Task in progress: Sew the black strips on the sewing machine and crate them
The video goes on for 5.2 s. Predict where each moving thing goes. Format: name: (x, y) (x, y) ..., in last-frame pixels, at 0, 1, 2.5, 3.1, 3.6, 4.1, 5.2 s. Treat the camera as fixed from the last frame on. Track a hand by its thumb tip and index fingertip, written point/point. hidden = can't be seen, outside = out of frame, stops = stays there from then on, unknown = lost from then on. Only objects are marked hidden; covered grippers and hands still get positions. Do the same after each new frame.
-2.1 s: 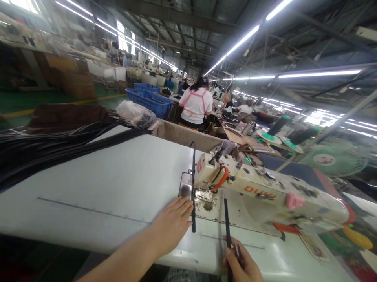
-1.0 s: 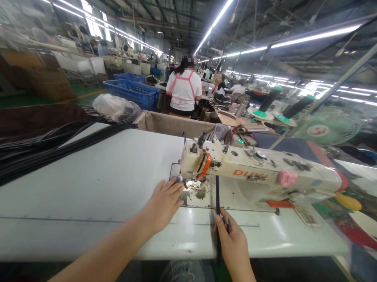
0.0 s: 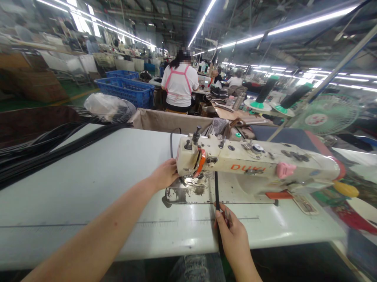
long black strip: (171, 143) (146, 159) (151, 199) (113, 237) (131, 233) (187, 192) (187, 186)
left hand: (181, 172)/(185, 169) (173, 183)/(176, 184) (182, 227)/(188, 205) (185, 229)/(192, 205) (198, 225)/(194, 205) (200, 224)/(196, 208) (198, 222)/(197, 208)

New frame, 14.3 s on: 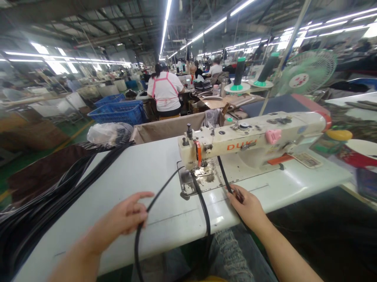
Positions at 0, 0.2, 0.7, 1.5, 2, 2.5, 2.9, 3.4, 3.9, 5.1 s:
long black strip: (158, 195) (162, 137) (185, 157) (195, 178) (194, 178) (191, 171) (188, 165) (188, 166) (184, 157) (181, 138)
long black strip: (229, 188) (227, 187) (222, 188) (225, 189) (227, 189) (223, 189) (221, 187) (218, 189) (220, 188) (223, 187)
left hand: (146, 205)/(151, 191) (112, 158)/(116, 147) (177, 168)/(182, 161) (199, 197)/(204, 190) (196, 197)/(203, 189) (200, 196)/(204, 187) (200, 196)/(204, 187) (200, 196)/(204, 187) (203, 195)/(204, 188) (191, 189)/(198, 182)

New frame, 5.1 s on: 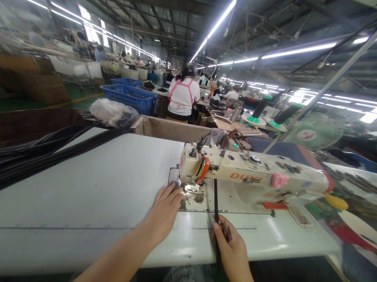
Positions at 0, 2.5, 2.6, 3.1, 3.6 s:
long black strip: (184, 146) (178, 152) (175, 152) (150, 159) (131, 170)
long black strip: (216, 217) (192, 216) (192, 216) (187, 223) (187, 223)
small thread snips: (226, 230) (194, 230) (197, 229) (167, 210) (152, 202)
left hand: (175, 202)/(185, 198) (179, 168)/(178, 168) (178, 165)/(176, 167) (158, 175)/(155, 176) (138, 199)/(136, 197)
right hand: (214, 222)/(212, 217) (190, 225)/(187, 211) (192, 222)/(191, 210) (171, 209)/(165, 220) (154, 193)/(147, 208)

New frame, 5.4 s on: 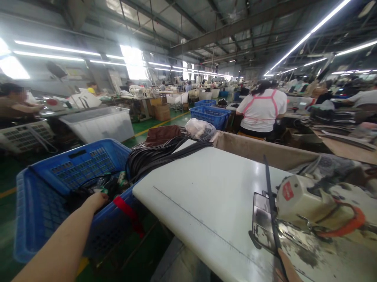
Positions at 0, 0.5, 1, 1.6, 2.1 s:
long black strip: hidden hidden (281, 247) (285, 250) (296, 272)
left hand: (107, 197)/(108, 201) (114, 195)/(111, 200) (171, 185)/(169, 172) outside (263, 257)/(273, 242)

